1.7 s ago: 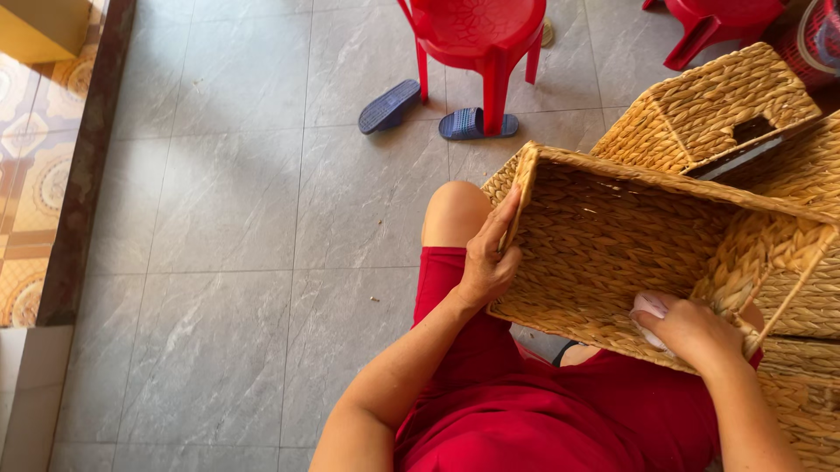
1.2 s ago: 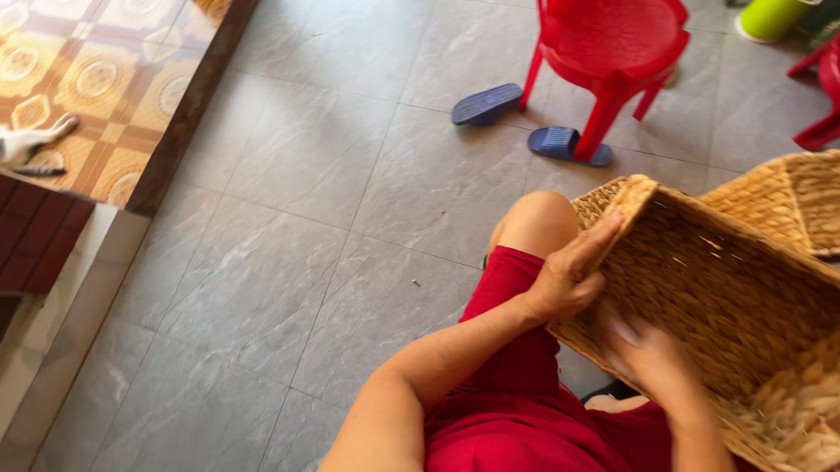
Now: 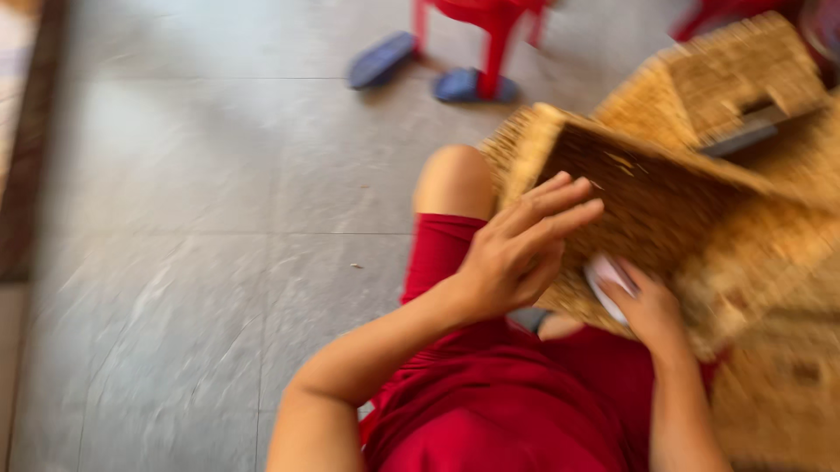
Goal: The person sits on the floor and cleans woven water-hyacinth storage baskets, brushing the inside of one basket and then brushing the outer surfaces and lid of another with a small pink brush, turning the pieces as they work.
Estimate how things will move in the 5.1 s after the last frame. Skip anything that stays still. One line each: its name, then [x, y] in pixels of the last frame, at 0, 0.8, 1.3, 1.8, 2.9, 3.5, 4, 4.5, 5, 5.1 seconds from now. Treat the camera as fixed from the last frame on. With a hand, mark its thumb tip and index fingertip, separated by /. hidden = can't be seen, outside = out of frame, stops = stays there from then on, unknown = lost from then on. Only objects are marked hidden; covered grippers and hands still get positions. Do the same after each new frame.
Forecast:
rectangular woven basket: [663, 236] [580, 231] [604, 239] [624, 239] [615, 237] [638, 239] [633, 199] [638, 246] [617, 265] [619, 261]
small pink oval brush: [609, 286] [592, 286] [599, 289] [600, 289] [550, 273] [634, 291] [629, 281] [608, 308] [531, 285] [558, 285]
right hand: [604, 281]/[619, 258] [579, 288]/[601, 260] [587, 289]/[609, 261] [587, 290]/[608, 263] [538, 274]/[545, 279] [614, 299]/[631, 268] [605, 295]/[640, 253] [580, 320]/[611, 285] [515, 312]/[541, 264] [548, 301]/[574, 262]

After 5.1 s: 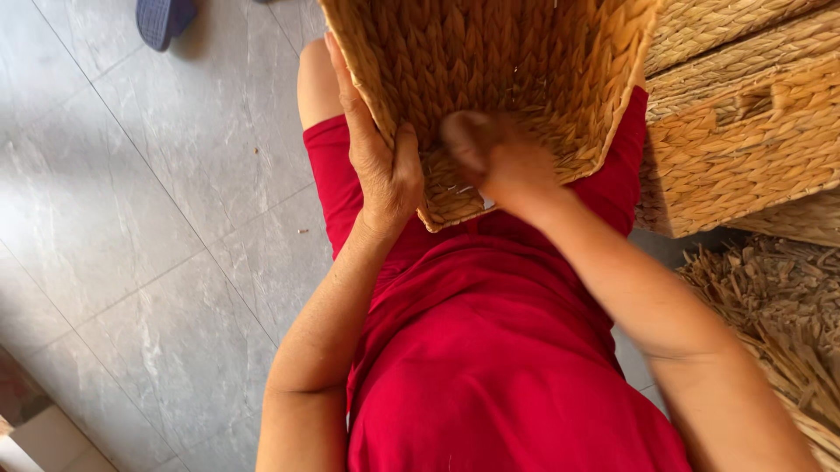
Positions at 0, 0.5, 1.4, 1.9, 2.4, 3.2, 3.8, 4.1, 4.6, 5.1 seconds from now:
rectangular woven basket: [492, 85] [473, 73] [445, 72] [447, 68] [447, 65] [457, 74] [459, 66] [463, 77] [476, 95] [473, 98]
small pink oval brush: [466, 142] [440, 156] [490, 137] [490, 137] [490, 137] [474, 144] [471, 146] [498, 132] [459, 157] [451, 160]
left hand: [398, 135]/[333, 60] [392, 132]/[334, 55] [389, 150]/[335, 92] [390, 149]/[338, 92] [389, 151]/[338, 92] [393, 147]/[338, 84] [394, 137]/[347, 70] [394, 137]/[355, 77] [394, 136]/[349, 77] [391, 140]/[343, 82]
right hand: [467, 163]/[472, 106] [440, 182]/[442, 130] [497, 76]/[528, 0] [498, 72]/outside [495, 70]/outside [463, 170]/[474, 134] [467, 180]/[477, 130] [484, 150]/[501, 101] [454, 182]/[467, 138] [452, 185]/[462, 141]

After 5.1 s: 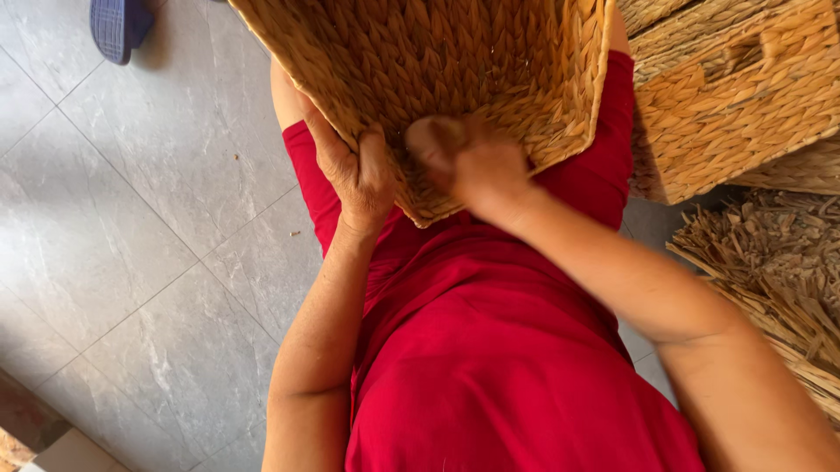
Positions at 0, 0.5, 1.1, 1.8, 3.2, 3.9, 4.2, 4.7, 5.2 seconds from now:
rectangular woven basket: [446, 79] [467, 91] [452, 81] [439, 76] outside outside outside outside [424, 37]
small pink oval brush: [432, 146] [426, 156] [417, 166] [438, 146] [510, 89] [506, 81] [505, 87] [464, 135] [453, 124]
left hand: [366, 133]/[307, 78] [371, 129]/[308, 72] [365, 132]/[331, 77] [357, 134]/[292, 80] [403, 130]/[328, 71] [396, 128]/[333, 73] [394, 113]/[331, 54] outside [370, 8]/outside
right hand: [436, 171]/[442, 125] [426, 189]/[432, 135] [421, 198]/[426, 142] [443, 180]/[441, 131] [501, 112]/[514, 59] [497, 102]/[517, 51] [498, 106]/[515, 54] [487, 149]/[480, 85] [449, 144]/[459, 91]

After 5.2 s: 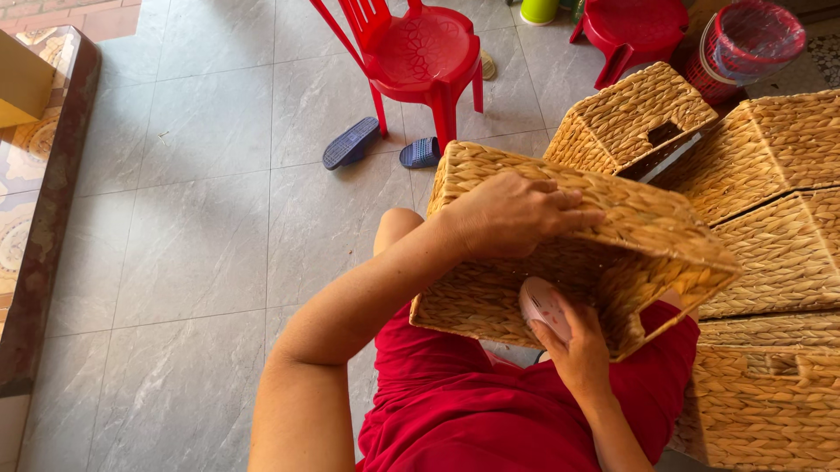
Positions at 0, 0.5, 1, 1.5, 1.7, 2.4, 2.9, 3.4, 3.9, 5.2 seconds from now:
rectangular woven basket: [564, 249] [590, 260] [553, 287] [538, 285] [543, 286] [537, 279] stops
small pink oval brush: [543, 311] [579, 311] [528, 312] [607, 313] [519, 308] [520, 311] [614, 320] [531, 312] [476, 310] [588, 317]
left hand: [541, 224]/[608, 208] [537, 230]/[587, 190] [436, 284]/[425, 247] [437, 290]/[425, 244] [439, 282]/[422, 243] [435, 283]/[422, 241] [439, 285]/[428, 244] [434, 284]/[421, 239] [438, 279]/[427, 237] [437, 285]/[428, 241]
right hand: [535, 322]/[556, 292] [568, 321]/[591, 294] [512, 328]/[523, 309] [591, 332]/[612, 298] [514, 330]/[514, 293] [503, 332]/[510, 297] [594, 344]/[626, 312] [524, 331]/[522, 298] [468, 329]/[475, 301] [564, 336]/[585, 305]

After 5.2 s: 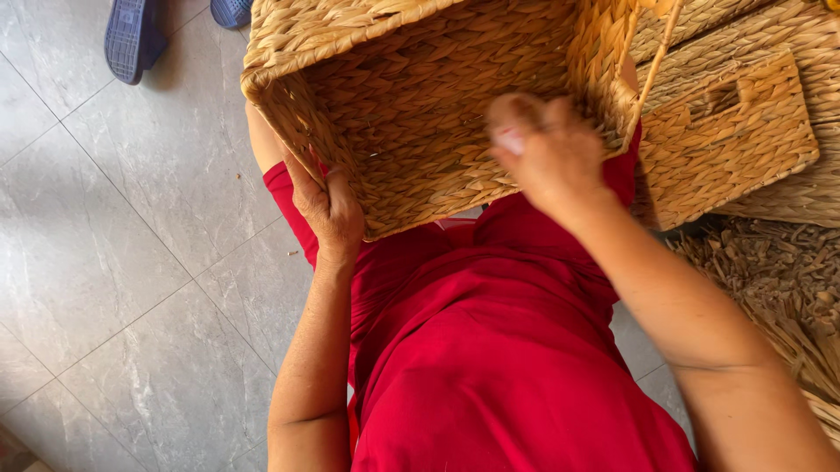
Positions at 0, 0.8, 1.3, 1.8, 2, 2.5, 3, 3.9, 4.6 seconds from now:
rectangular woven basket: [446, 105] [445, 100] [448, 75] [453, 69] stops
small pink oval brush: [514, 125] [524, 113] [446, 65] [468, 4] outside [467, 7] [351, 103] [358, 119] [361, 64]
left hand: [331, 176]/[285, 126] [345, 167]/[295, 109] [342, 157]/[293, 81] [340, 161]/[269, 79] [345, 160]/[274, 70] [341, 161]/[268, 74] [338, 159]/[268, 74] [336, 157]/[262, 72] [337, 158]/[262, 71]
right hand: [496, 158]/[507, 112] [513, 141]/[527, 92] [449, 110]/[462, 24] [467, 62]/outside [495, 43]/outside [456, 64]/outside [361, 122]/[343, 75] [386, 139]/[342, 101] [378, 112]/[345, 34]

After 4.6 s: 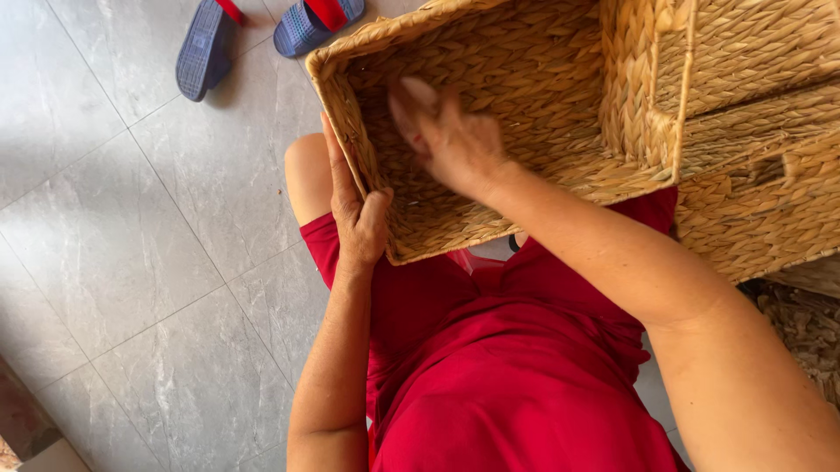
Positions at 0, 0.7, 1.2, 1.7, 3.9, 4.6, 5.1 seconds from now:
rectangular woven basket: [499, 125] [501, 120] [501, 125] [504, 129] [500, 154] stops
small pink oval brush: [412, 111] [380, 108] [547, 65] [452, 125] [521, 127] [521, 127] hidden
yellow-handled scissors: hidden hidden hidden hidden hidden [534, 176] [503, 158]
left hand: [381, 199]/[324, 119] [384, 198]/[329, 116] [390, 195]/[337, 119] [387, 197]/[331, 122] [373, 204]/[316, 143] [386, 202]/[328, 139] [392, 205]/[338, 144]
right hand: [422, 153]/[400, 86] [399, 148]/[387, 72] [537, 107]/[582, 20] [461, 164]/[463, 94] unknown

